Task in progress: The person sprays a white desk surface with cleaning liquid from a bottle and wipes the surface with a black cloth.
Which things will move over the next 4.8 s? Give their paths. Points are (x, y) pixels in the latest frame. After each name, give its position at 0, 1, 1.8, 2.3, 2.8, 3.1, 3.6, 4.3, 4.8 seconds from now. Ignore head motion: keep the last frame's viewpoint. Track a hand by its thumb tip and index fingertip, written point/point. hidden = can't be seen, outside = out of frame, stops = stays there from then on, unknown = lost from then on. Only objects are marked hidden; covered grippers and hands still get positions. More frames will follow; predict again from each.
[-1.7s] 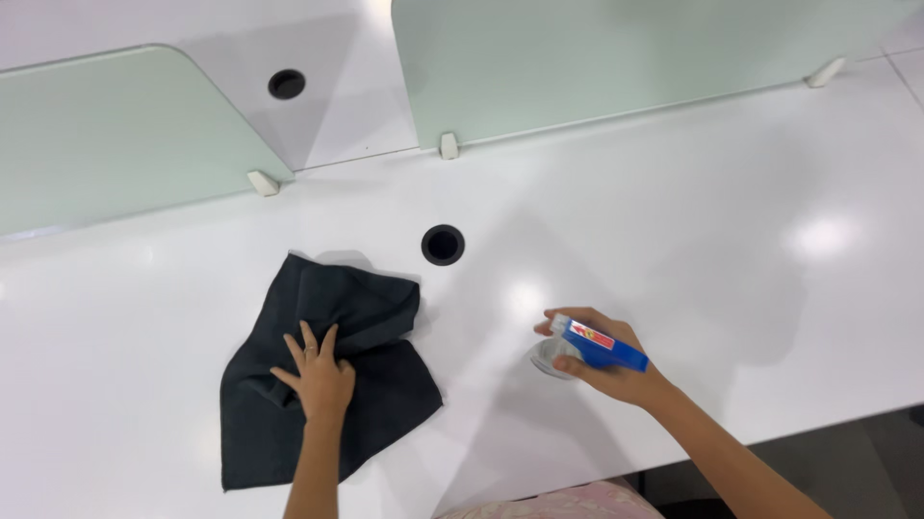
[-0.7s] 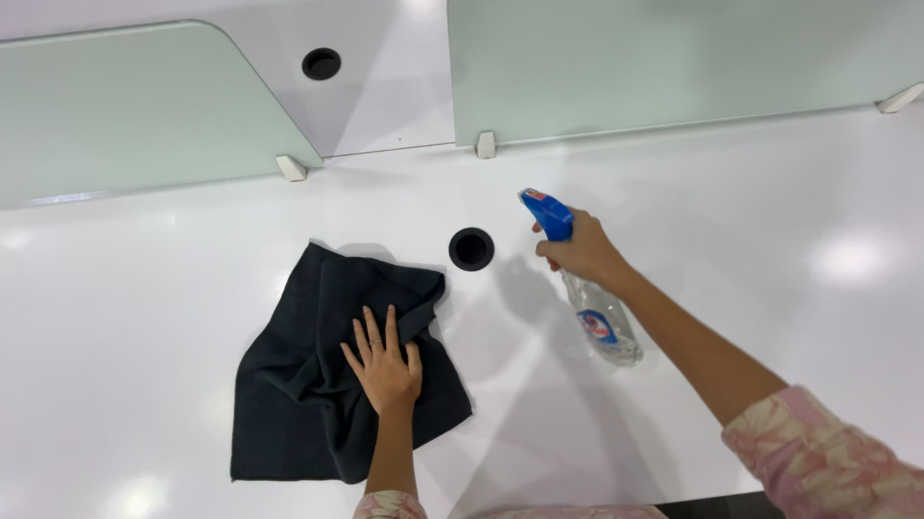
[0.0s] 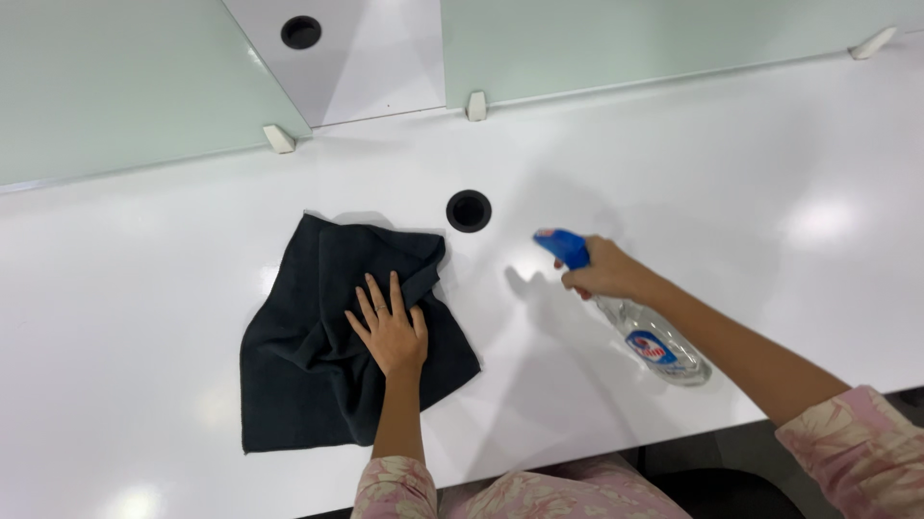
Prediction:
black cleaning cloth: (354, 334) (354, 334) (354, 334) (354, 334) (354, 334) (354, 334) (354, 334) (436, 352) (524, 345)
clear spray bottle with blue nozzle: (628, 314) (716, 482) (778, 422) (737, 337) (587, 297) (405, 317) (192, 353) (207, 355) (164, 371)
left hand: (412, 307)/(392, 274) (420, 309)/(396, 277) (419, 316)/(396, 285) (413, 319)/(391, 286) (523, 348)/(480, 287) (451, 343)/(394, 302) (229, 361)/(165, 365) (270, 369)/(186, 397) (455, 397)/(446, 378)
right hand: (566, 281)/(561, 271) (652, 429)/(646, 413) (725, 361)/(717, 345) (685, 282)/(684, 276) (545, 291)/(549, 259) (349, 348)/(351, 289) (360, 369)/(349, 313) (484, 347)/(470, 328) (654, 315)/(629, 304)

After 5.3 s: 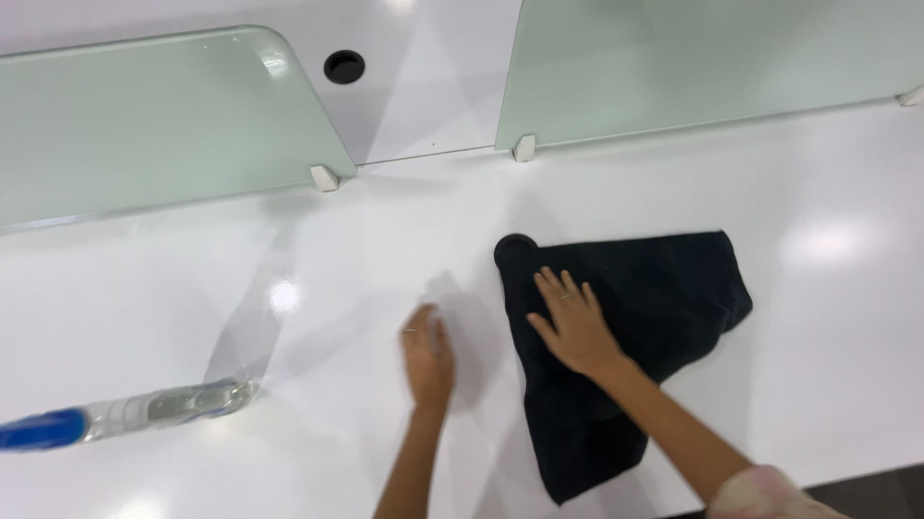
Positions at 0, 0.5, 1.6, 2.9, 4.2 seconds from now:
black cleaning cloth: (614, 339) (655, 280) (600, 232) (656, 219) (618, 303)
left hand: (439, 324)/(432, 309) (366, 285)/(348, 263) (374, 278)/(356, 255) (356, 282)/(336, 263) (356, 277)/(338, 262)
right hand: (535, 317)/(540, 279) (574, 220)/(573, 191) (476, 180)/(483, 145) (568, 165)/(573, 131) (464, 257)/(463, 223)

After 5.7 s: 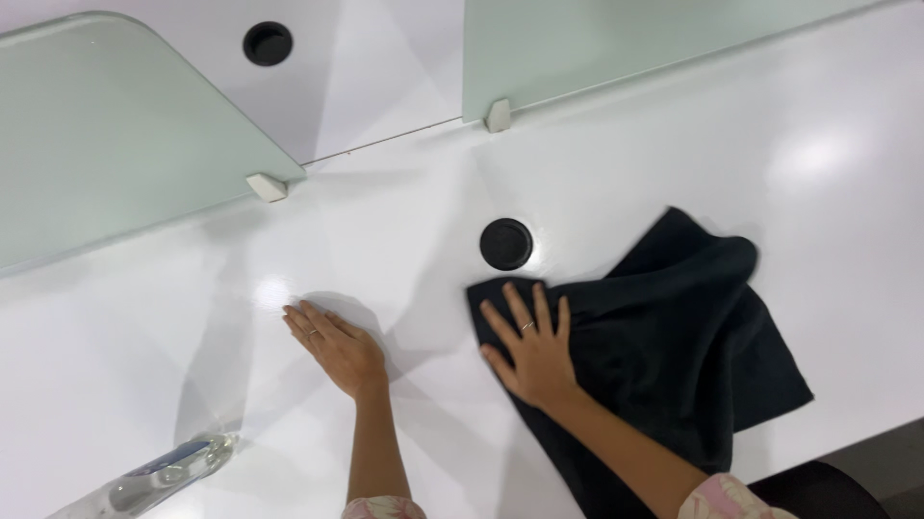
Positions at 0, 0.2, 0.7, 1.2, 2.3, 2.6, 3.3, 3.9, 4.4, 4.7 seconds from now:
black cleaning cloth: (657, 360) (661, 369) (778, 350) (716, 363) (770, 370) (810, 346) (708, 364) (795, 357) (747, 359) (721, 370)
left hand: (328, 315)/(299, 301) (330, 318)/(300, 303) (327, 322)/(300, 310) (327, 316)/(294, 312) (380, 329)/(343, 306) (415, 361)/(379, 336) (413, 395)/(377, 366) (427, 391)/(389, 362) (524, 397)/(508, 358) (645, 388)/(618, 344)
right hand: (484, 349)/(487, 302) (509, 386)/(501, 338) (657, 289)/(671, 245) (557, 321)/(568, 278) (672, 397)/(679, 350) (699, 311)/(714, 270) (553, 455)/(538, 410) (694, 381)/(700, 337) (583, 348)/(589, 306) (653, 352)/(657, 312)

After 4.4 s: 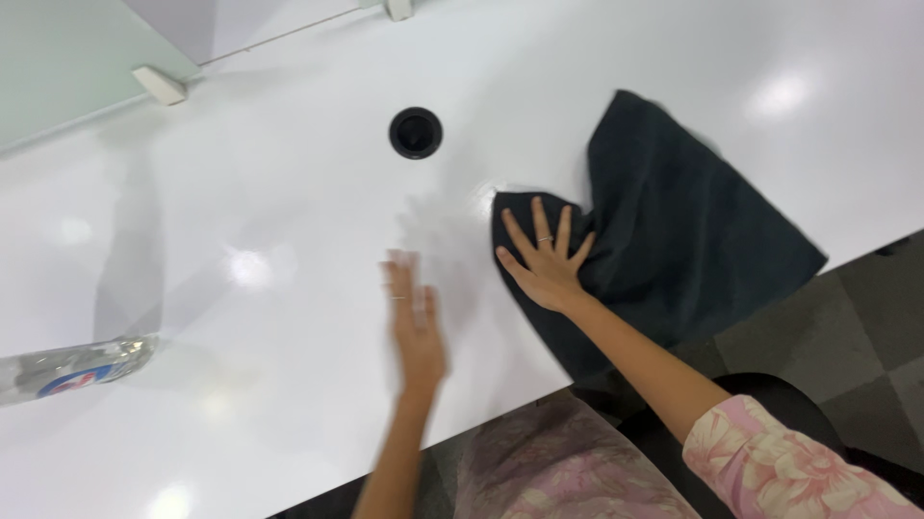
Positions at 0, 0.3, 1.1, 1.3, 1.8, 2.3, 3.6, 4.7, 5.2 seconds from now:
black cleaning cloth: (650, 252) (619, 259) (475, 322) (478, 324) (562, 305) (528, 265) (461, 42) (464, 35) (459, 133)
left hand: (425, 289)/(413, 255) (551, 282)/(526, 243) (408, 337)/(376, 308) (411, 338)/(372, 314) (496, 314)/(476, 277) (453, 280)/(432, 248) (426, 83)/(406, 61) (433, 76)/(408, 59) (432, 164)/(411, 150)
right hand: (499, 255)/(507, 216) (557, 247)/(562, 209) (444, 361)/(446, 295) (452, 366)/(453, 305) (553, 361)/(558, 306) (497, 333)/(491, 265) (448, 79)/(448, 28) (457, 89)/(458, 46) (455, 171)/(452, 130)

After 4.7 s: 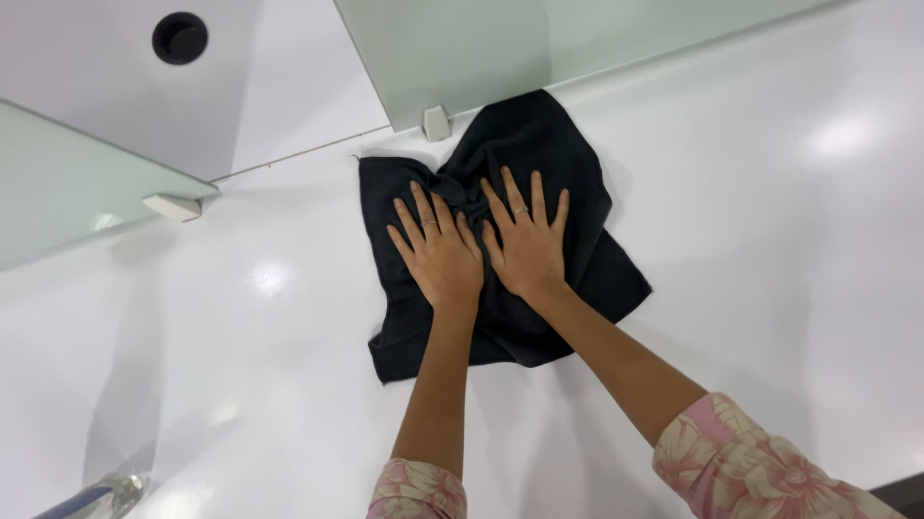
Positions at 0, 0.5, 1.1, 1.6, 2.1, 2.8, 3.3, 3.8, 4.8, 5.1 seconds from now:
black cleaning cloth: (498, 245) (491, 356) (501, 514) outside outside outside outside outside (412, 458) (359, 446)
clear spray bottle with blue nozzle: (94, 503) (94, 503) (94, 503) (94, 503) (94, 503) (21, 474) (99, 450) (369, 422) (716, 398) (697, 390)
left hand: (460, 214)/(434, 193) (458, 310)/(435, 290) (467, 427)/(447, 406) (481, 490)/(457, 459) (387, 435)/(360, 401) outside outside outside (442, 460)/(381, 432) (369, 452)/(322, 426)
right hand: (486, 226)/(488, 181) (483, 315)/(480, 271) (494, 432)/(488, 386) outside/(517, 489) (461, 455)/(444, 405) outside/(157, 514) outside outside (750, 463)/(774, 419) (736, 455)/(756, 415)

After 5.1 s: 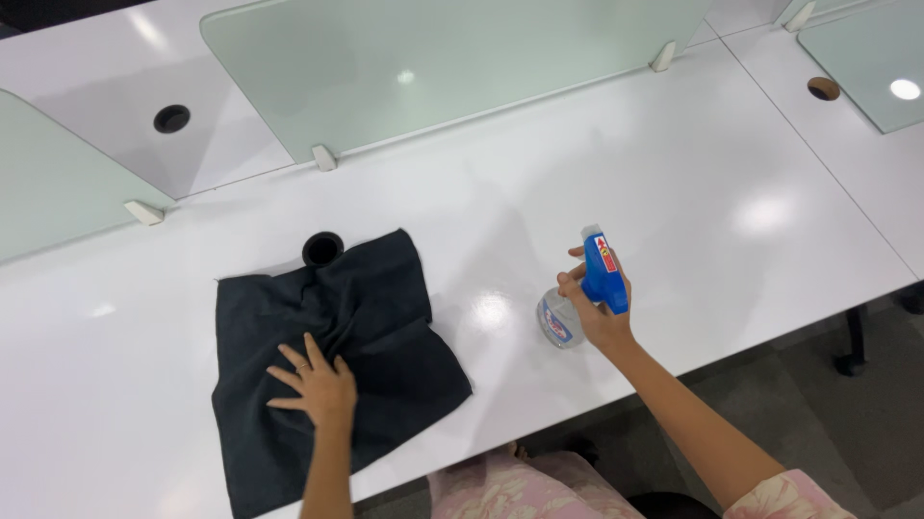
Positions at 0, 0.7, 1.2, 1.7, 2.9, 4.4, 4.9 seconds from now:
black cleaning cloth: (332, 363) (348, 332) stops
clear spray bottle with blue nozzle: (580, 300) (593, 311) (587, 299) (547, 267) (620, 309) (706, 436) (746, 390)
left hand: (340, 356)/(305, 334) (489, 307)/(445, 271) (433, 280)/(415, 255) (434, 270)/(416, 247) (429, 267)/(412, 244) stops
right hand: (562, 277)/(573, 254) (577, 286)/(585, 262) (557, 264)/(566, 239) (502, 211)/(508, 200) (567, 244)/(564, 235) (649, 380)/(647, 373) (708, 327)/(703, 316)

